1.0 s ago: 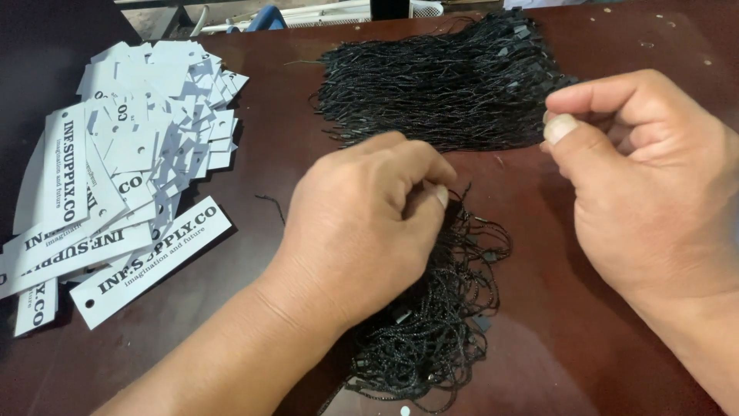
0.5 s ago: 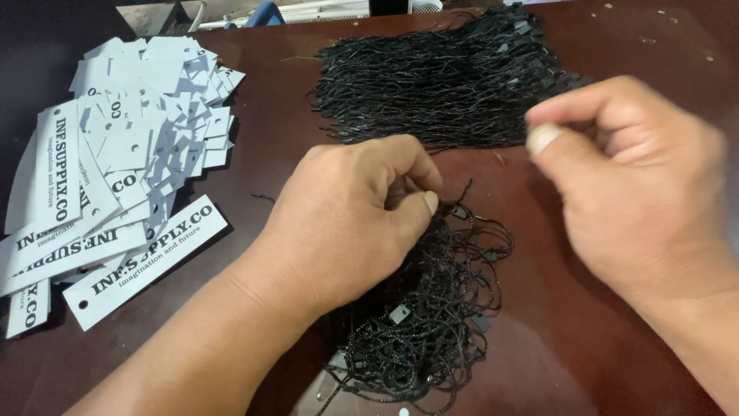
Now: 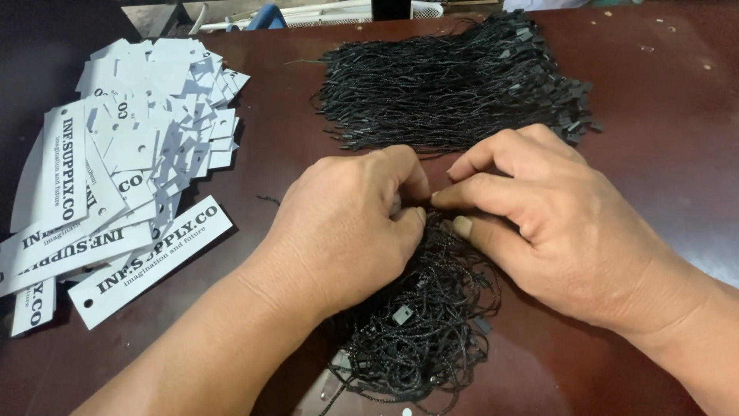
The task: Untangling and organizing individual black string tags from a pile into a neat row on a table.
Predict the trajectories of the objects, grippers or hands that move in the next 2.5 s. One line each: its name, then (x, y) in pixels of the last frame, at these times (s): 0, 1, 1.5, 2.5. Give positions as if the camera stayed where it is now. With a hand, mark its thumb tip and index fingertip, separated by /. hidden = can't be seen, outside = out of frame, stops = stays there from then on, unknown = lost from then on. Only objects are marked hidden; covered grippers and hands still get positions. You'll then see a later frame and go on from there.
black string tag: (432, 210) (501, 188) (490, 184) (478, 189)
left hand: (408, 214)/(413, 207) (500, 204)/(460, 92) (487, 197)/(483, 209) (487, 211)/(494, 196)
right hand: (456, 219)/(435, 199) (479, 191)/(476, 181) (506, 159)/(513, 152) (490, 169)/(488, 173)

